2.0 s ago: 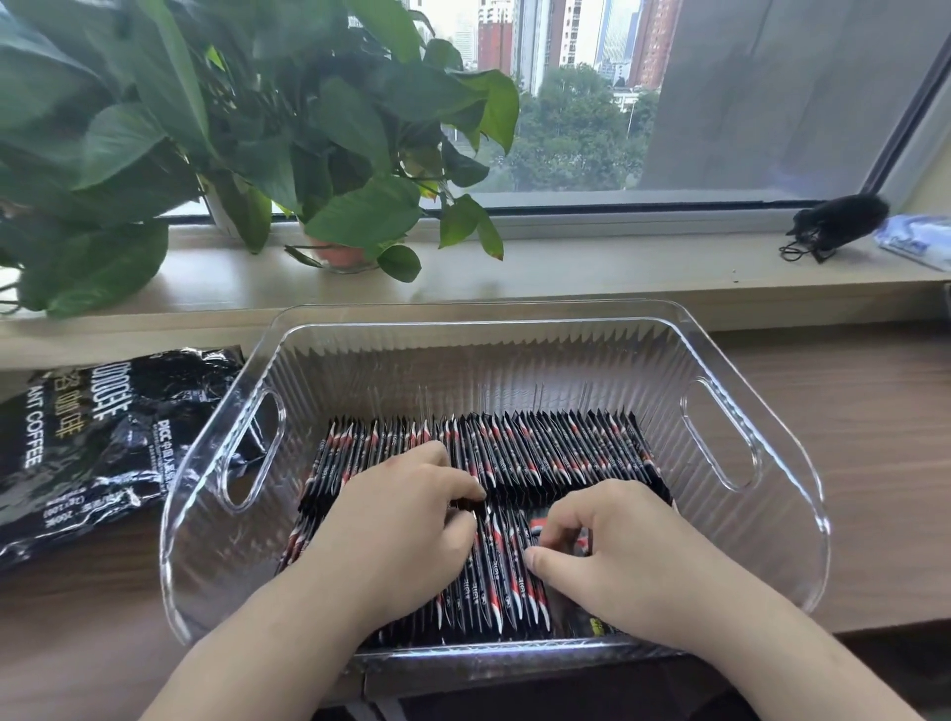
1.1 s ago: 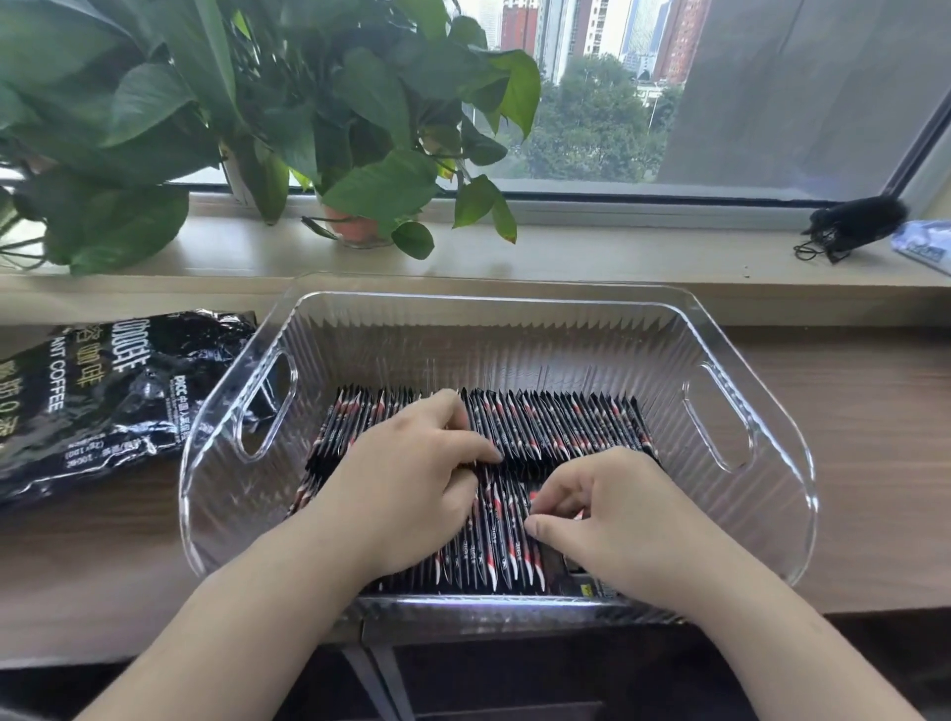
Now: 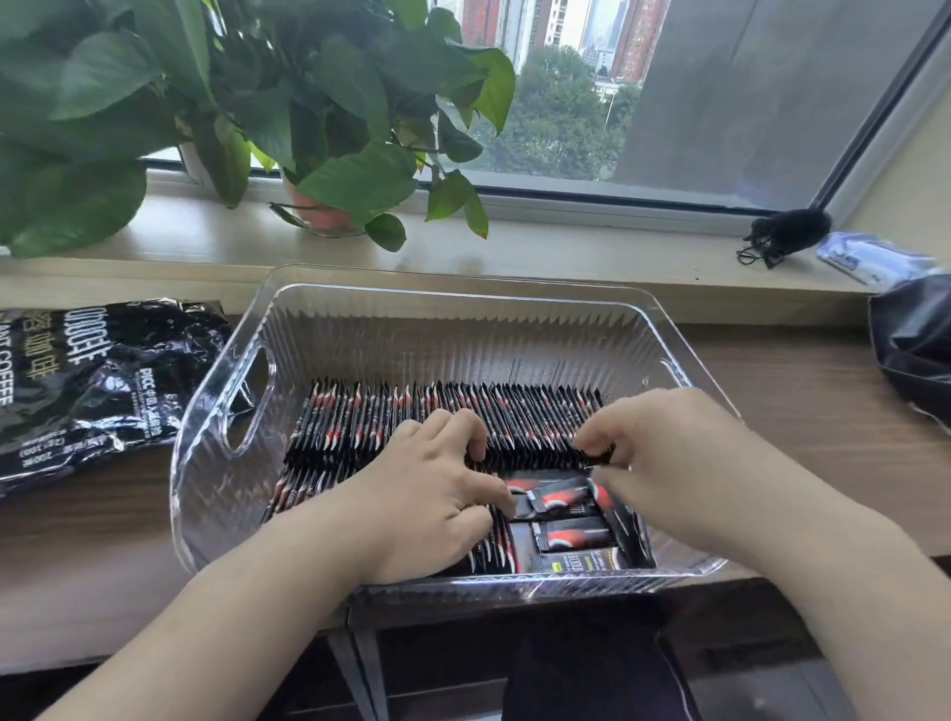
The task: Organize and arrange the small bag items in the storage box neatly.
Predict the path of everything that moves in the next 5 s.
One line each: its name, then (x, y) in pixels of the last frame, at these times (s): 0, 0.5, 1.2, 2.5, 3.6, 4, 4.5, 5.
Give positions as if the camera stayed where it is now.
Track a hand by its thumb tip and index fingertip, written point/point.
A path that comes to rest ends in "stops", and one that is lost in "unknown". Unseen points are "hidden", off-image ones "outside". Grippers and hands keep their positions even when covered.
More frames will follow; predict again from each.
black coffee sachet with yellow label: (576, 562) (576, 562) (540, 520) (535, 498) (529, 522) (522, 527) (527, 525) hidden
black and red coffee sachet: (572, 534) (566, 528) (576, 556) stops
left hand: (492, 495)/(527, 493) (488, 496)/(533, 488) (490, 498)/(534, 490) (485, 506)/(533, 488) (487, 487)/(502, 477) (482, 488)/(503, 479) (482, 486)/(506, 471) (507, 505)/(543, 476)
right hand: (592, 463)/(568, 445) (572, 534)/(567, 500) (557, 548)/(544, 496) (520, 516)/(545, 512) (514, 474)/(532, 503) (506, 491)/(528, 501) (537, 498)/(558, 525) (529, 480)/(539, 421)

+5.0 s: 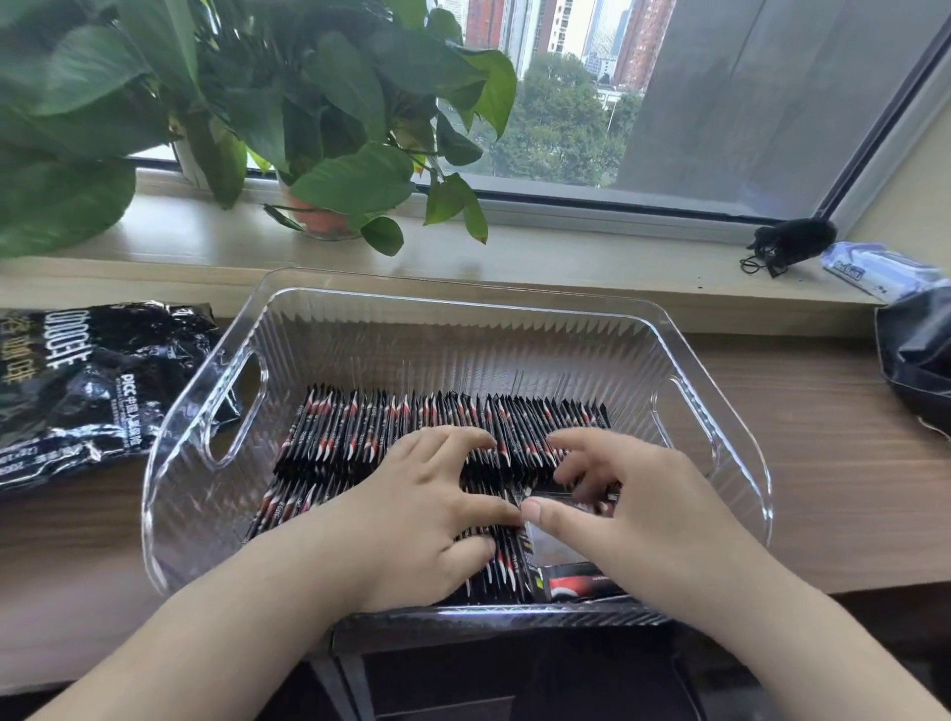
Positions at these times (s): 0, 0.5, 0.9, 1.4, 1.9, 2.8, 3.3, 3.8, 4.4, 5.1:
clear plastic storage box: (453, 443) (453, 443) (444, 438) (428, 420) stops
black and red coffee sachet: hidden (574, 515) (574, 515) (574, 515) (553, 473) (555, 490) (544, 488) (552, 505) (546, 506) hidden
black and red coffee sachet: (580, 584) (580, 584) (580, 584) (580, 584) (580, 584) (586, 506) (565, 510) hidden hidden hidden
small bunch of black coffee sachets: hidden hidden (634, 520) (634, 520) (634, 520) (634, 520) (634, 520) (634, 520) (634, 520) (590, 491)
left hand: (501, 524)/(539, 493) (528, 533)/(547, 511) (531, 525)/(544, 523) (526, 500)/(515, 505) (515, 490)/(529, 490) (513, 479)/(543, 470) (500, 470)/(512, 472) (509, 478)/(550, 456) (558, 526)/(553, 458) (530, 494)/(547, 479)
right hand: (524, 499)/(536, 435) (537, 545)/(547, 417) (566, 552)/(545, 432) (577, 503)/(557, 416) (573, 538)/(570, 474) (536, 494)/(563, 492) (527, 491)/(556, 502) (540, 468)/(542, 488) (542, 502)/(548, 493) (603, 474)/(620, 474)

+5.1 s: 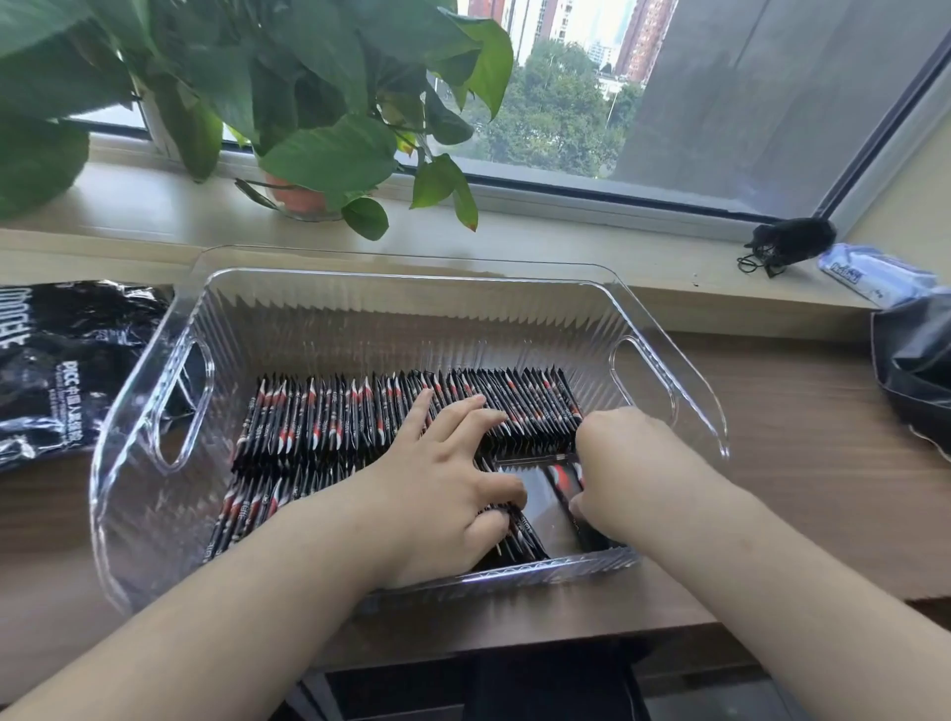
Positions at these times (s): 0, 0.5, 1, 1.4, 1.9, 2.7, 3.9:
small bunch of black coffee sachets: (574, 501) (538, 495) (543, 485) (542, 499) (542, 507) (542, 507) hidden
left hand: (510, 504)/(529, 485) (504, 501)/(538, 478) (492, 460)/(500, 435) (484, 471)/(483, 462) (470, 440)/(475, 404) (472, 421)/(459, 403) (392, 433)/(368, 366)
right hand: (588, 482)/(606, 484) (538, 510)/(586, 505) (534, 472)/(593, 513) (536, 465)/(582, 500) (526, 461)/(573, 498) (532, 461)/(584, 504) (508, 453)/(528, 357)

